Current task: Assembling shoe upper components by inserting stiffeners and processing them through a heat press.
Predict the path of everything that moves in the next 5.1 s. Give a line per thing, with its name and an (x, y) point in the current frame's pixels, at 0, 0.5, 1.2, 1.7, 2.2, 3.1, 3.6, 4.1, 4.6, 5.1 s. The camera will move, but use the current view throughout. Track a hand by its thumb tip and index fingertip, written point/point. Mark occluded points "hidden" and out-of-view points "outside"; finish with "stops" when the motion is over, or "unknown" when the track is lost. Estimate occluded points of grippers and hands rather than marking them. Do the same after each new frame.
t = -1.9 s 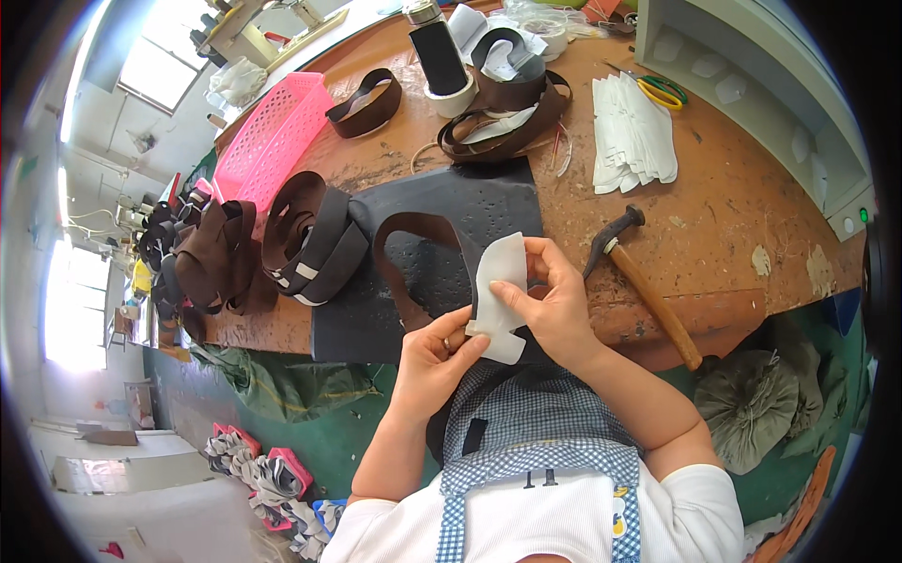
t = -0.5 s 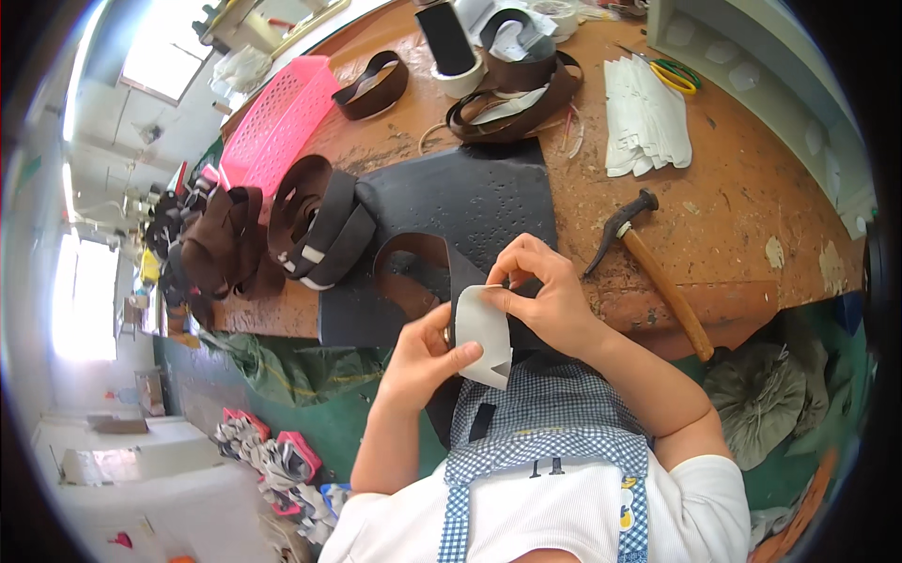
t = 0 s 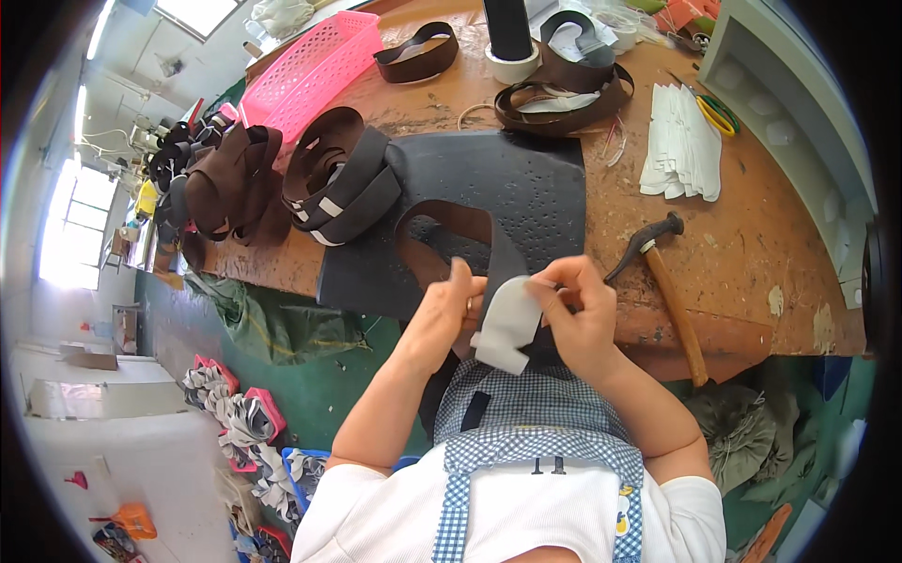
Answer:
white notched heel stiffener: (507, 322) (507, 309) (487, 312) (464, 291) (492, 300) (481, 300) (464, 319) (487, 311) (645, 217) (677, 231)
brown and grey shoe upper loop: (486, 236) (475, 233) (465, 234) (499, 215) (510, 226) (506, 221) (515, 236) (510, 234) (509, 259) (433, 279)
left hand: (468, 259)/(503, 299) (508, 322)/(503, 298) (488, 326)/(486, 302) (446, 294)/(444, 270) (463, 356)/(448, 345) (458, 302)/(452, 291) (473, 339)/(458, 314) (471, 332)/(465, 296) (487, 267)/(479, 257) (452, 268)/(460, 239)
right hand: (530, 290)/(540, 281) (513, 291)/(526, 258) (493, 269)/(500, 241) (550, 228)/(565, 199) (525, 323)/(521, 300) (519, 325)/(521, 272) (493, 344)/(486, 308) (522, 331)/(506, 296) (675, 212)/(665, 201) (702, 226)/(688, 205)

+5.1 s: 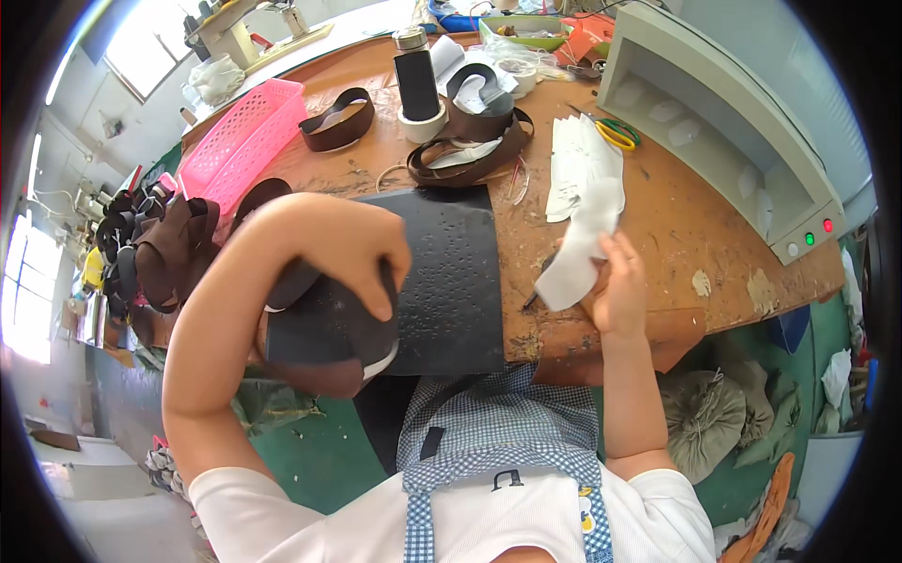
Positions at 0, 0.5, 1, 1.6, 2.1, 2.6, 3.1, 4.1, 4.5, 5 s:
white notched heel stiffener: (582, 246) (521, 281) (503, 283) (501, 288) (481, 306) (490, 317) (476, 327) (471, 325) (474, 326) (487, 324)
brown and grey shoe upper loop: (366, 331) (448, 290) (449, 281) stops
left hand: (380, 318)/(384, 292) (435, 250)/(421, 227) (472, 358)/(466, 362) (475, 353)/(469, 332) (452, 353)/(449, 340) (467, 353)/(470, 343) (454, 339)/(454, 328) (445, 341)/(445, 337) (447, 342)/(450, 337) (419, 317)/(420, 310)
right hand: (605, 236)/(589, 221) (541, 272)/(521, 260) (524, 275)/(501, 263) (518, 278)/(500, 266) (512, 280)/(485, 274) (497, 316)/(492, 293) (492, 318)/(477, 305) (484, 327)/(472, 313) (486, 328)/(473, 312) (486, 330)/(484, 304)

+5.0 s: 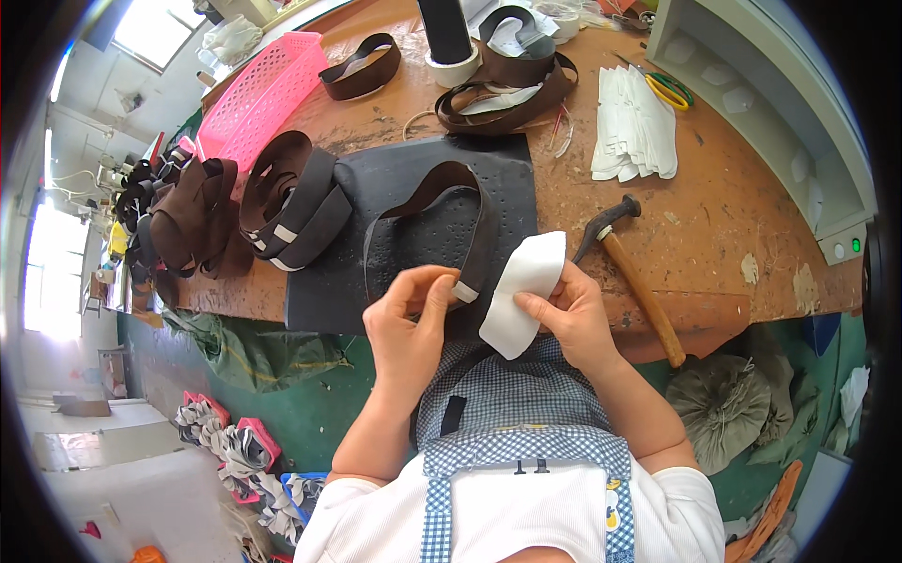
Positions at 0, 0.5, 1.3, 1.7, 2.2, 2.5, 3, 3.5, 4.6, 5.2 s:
white notched heel stiffener: (521, 291) (522, 291) (499, 282) (497, 282) (492, 292) (484, 299) (461, 320) (458, 322) (485, 212) (485, 273)
brown and grey shoe upper loop: (482, 242) (486, 245) (479, 227) (478, 226) (475, 223) (461, 234) (447, 248) (439, 254) (503, 138) (488, 197)
left hand: (445, 280)/(448, 272) (457, 284)/(453, 277) (458, 289)/(471, 274) (458, 291)/(470, 277) (469, 314)/(470, 290) (470, 324)/(467, 293) (459, 323)/(457, 298) (455, 339)/(451, 299) (436, 235)/(410, 222) (487, 302)/(475, 263)
right hand: (520, 298)/(519, 269) (522, 293)/(521, 261) (498, 292)/(500, 257) (495, 293)/(497, 255) (497, 262)/(505, 228) (483, 271)/(492, 236) (467, 269)/(471, 255) (474, 246)/(490, 225) (500, 242)/(491, 225) (512, 226)/(510, 245)

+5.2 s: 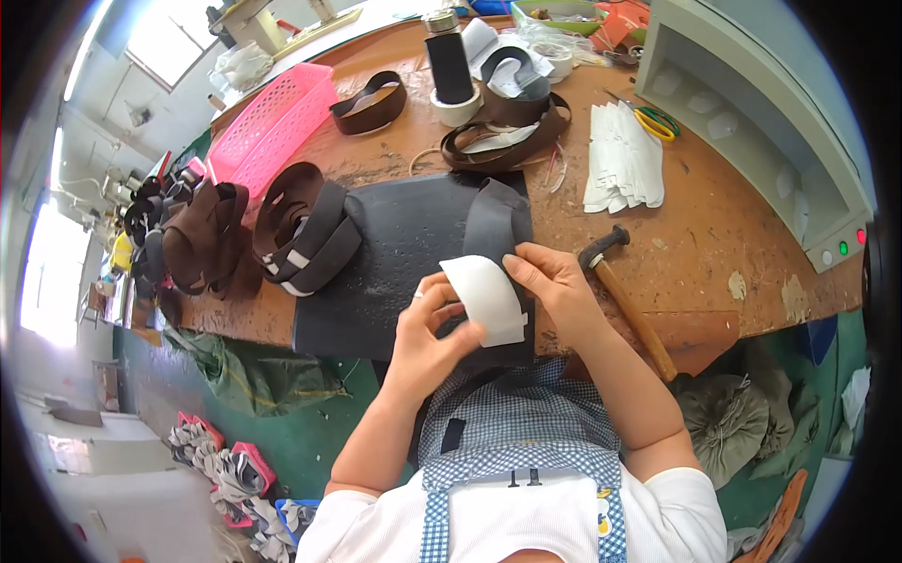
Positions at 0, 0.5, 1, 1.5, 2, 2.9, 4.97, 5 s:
white notched heel stiffener: (488, 298) (472, 308) (474, 312) (497, 320) (504, 325) (494, 324) (466, 266) (468, 266)
brown and grey shoe upper loop: (490, 229) (475, 244) (479, 243) (496, 245) (497, 247) (497, 246) (418, 204) (421, 201)
left hand: (489, 324)/(478, 289) (458, 293)/(457, 289) (465, 289)/(460, 281) (496, 296)/(491, 287) (502, 310)/(490, 297) (497, 308)/(480, 285) (471, 284)/(476, 276) (466, 284)/(473, 274)
right hand: (512, 255)/(510, 273) (489, 317)/(474, 297) (479, 349)/(476, 321) (497, 337)/(486, 312) (500, 332)/(490, 311) (493, 334)/(482, 315) (491, 234)/(487, 255) (491, 240)/(487, 260)

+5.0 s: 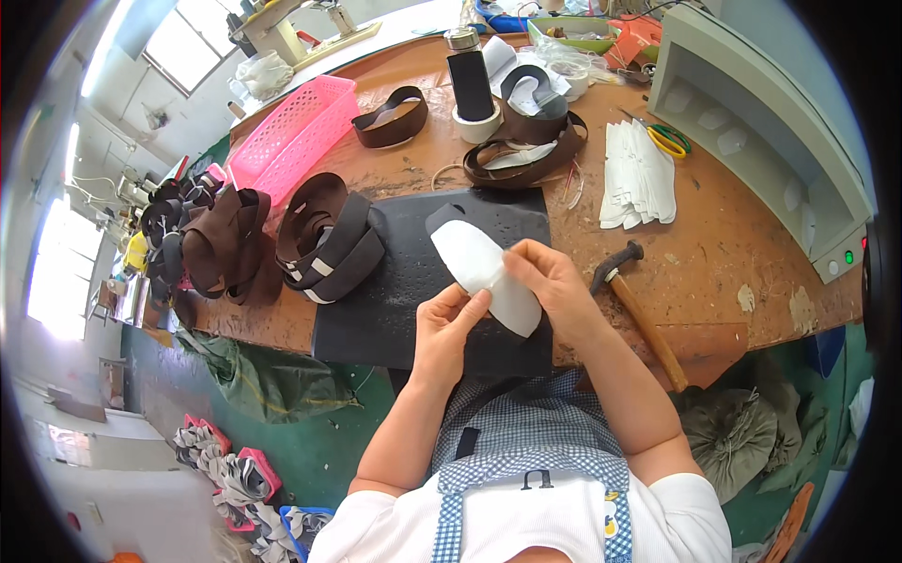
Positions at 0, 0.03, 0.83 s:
white notched heel stiffener: (489, 277) (491, 278) (465, 293)
left hand: (493, 295)/(498, 287) (489, 295)/(495, 286) (465, 287)/(465, 282)
right hand: (513, 247)/(509, 268) (514, 253)/(509, 272) (494, 305)/(501, 308)

